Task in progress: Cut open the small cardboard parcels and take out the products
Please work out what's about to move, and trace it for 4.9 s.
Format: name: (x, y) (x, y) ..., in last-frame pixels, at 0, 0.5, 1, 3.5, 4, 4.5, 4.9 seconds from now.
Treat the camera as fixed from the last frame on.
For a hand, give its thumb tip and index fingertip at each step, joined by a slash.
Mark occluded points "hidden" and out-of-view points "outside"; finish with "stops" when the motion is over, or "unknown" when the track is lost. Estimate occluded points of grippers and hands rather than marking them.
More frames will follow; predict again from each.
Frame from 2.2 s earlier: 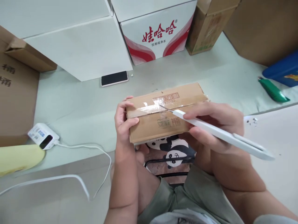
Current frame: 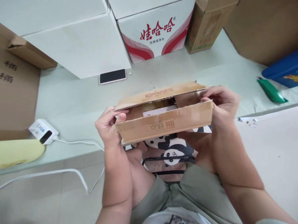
cardboard parcel with green print: (164, 114) (161, 121) (182, 114) (109, 76) stops
white Super Meal box: (159, 111) (159, 111) (159, 111) (174, 72) outside outside (215, 67)
left hand: (124, 112)/(128, 115) (111, 127)/(137, 126) (144, 125)/(148, 119) (145, 113)/(131, 76) outside unknown
right hand: (198, 98)/(202, 99) (204, 130)/(183, 123) (192, 118)/(192, 110) (215, 109)/(200, 81) outside outside (234, 66)/(230, 69)

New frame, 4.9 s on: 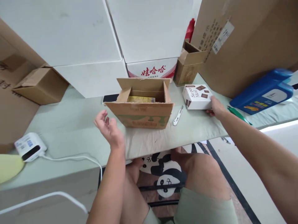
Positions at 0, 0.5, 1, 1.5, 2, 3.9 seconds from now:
cardboard parcel with green print: (142, 105) (142, 104) (141, 103) (148, 109) (146, 110) (149, 107)
white Super Meal box: (197, 97) (190, 86) (180, 73) (173, 65) stops
yellow snack box: (141, 100) (141, 100) (141, 100) (146, 105) (148, 107) (156, 45)
left hand: (113, 119)/(107, 111) (118, 116)/(112, 108) (119, 113)/(117, 109) (115, 117)/(121, 117) (117, 116)/(123, 116) (101, 55)/(109, 64)
right hand: (209, 97)/(208, 99) (200, 86)/(201, 87) (176, 86)/(177, 84) (151, 103)/(147, 100) (150, 111)/(149, 106) (174, 51)/(170, 56)

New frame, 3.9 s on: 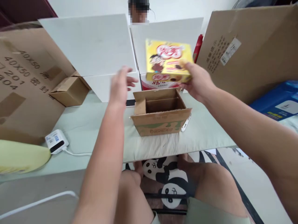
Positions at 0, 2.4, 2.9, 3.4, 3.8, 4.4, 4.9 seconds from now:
cardboard parcel with green print: (160, 113) (160, 108) (140, 119) (144, 129) (142, 122) (201, 94) (206, 98)
yellow snack box: (169, 61) (185, 87) stops
left hand: (126, 71)/(131, 76) (136, 117)/(138, 118) (125, 121)/(133, 116) (132, 134)/(137, 132) (110, 118)/(115, 120) (111, 119)/(114, 114) (117, 118)/(120, 114)
right hand: (184, 66)/(180, 69) (191, 89)/(185, 92) (174, 128)/(169, 123) (168, 158)/(155, 147) (171, 142)/(170, 139) (237, 103)/(242, 109) (220, 94)/(220, 98)

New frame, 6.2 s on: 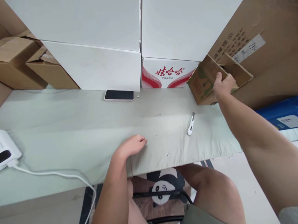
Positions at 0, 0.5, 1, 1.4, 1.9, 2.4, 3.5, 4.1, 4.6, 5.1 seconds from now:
white utility knife: (191, 124) (191, 124) (191, 124) hidden hidden hidden (193, 120) (259, 132) (237, 162) (224, 158)
plain narrow cardboard parcel: (54, 70) (54, 70) (54, 70) (54, 70) (50, 69) (76, 110) (169, 132) (174, 140) stops
left hand: (144, 141)/(139, 144) (145, 142)/(140, 145) (123, 153)/(112, 157) (114, 153)/(101, 160) (110, 152)/(95, 158) (34, 150)/(44, 160) (147, 132)/(142, 119) (153, 145)/(143, 131) (155, 146)/(145, 132) (155, 147)/(144, 132)

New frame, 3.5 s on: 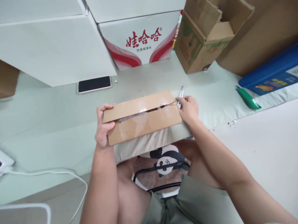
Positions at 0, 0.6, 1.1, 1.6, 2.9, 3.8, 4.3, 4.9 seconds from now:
white utility knife: (181, 97) (247, 96) (204, 141) (195, 137) hidden (175, 99) stops
plain narrow cardboard parcel: (142, 117) (144, 124) (145, 127) (145, 126) (155, 126) (149, 129) (166, 132) (168, 131)
left hand: (115, 122)/(109, 109) (119, 135)/(111, 121) (121, 136)/(113, 122) (121, 137)/(113, 122) (112, 120)/(110, 127) (94, 136)/(96, 128) (154, 131)/(157, 126) (158, 141)/(160, 116)
right hand: (177, 103)/(177, 100) (221, 95)/(219, 86) (170, 141)/(161, 137) (163, 135)/(156, 132) (193, 110)/(174, 111) (201, 122)/(184, 117) (201, 130)/(185, 124) (199, 141)/(182, 116)

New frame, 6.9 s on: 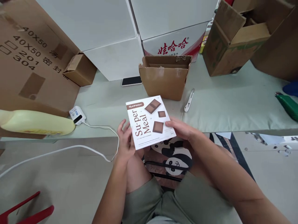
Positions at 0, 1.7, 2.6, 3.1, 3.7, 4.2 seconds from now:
white Super Meal box: (150, 121) (241, 88) (227, 78) (226, 75) (225, 65) (224, 62)
right hand: (161, 123)/(155, 118) (245, 96)/(264, 90) (241, 81)/(242, 76) (240, 77)/(242, 71) (238, 66)/(240, 60) (238, 62)/(240, 57)

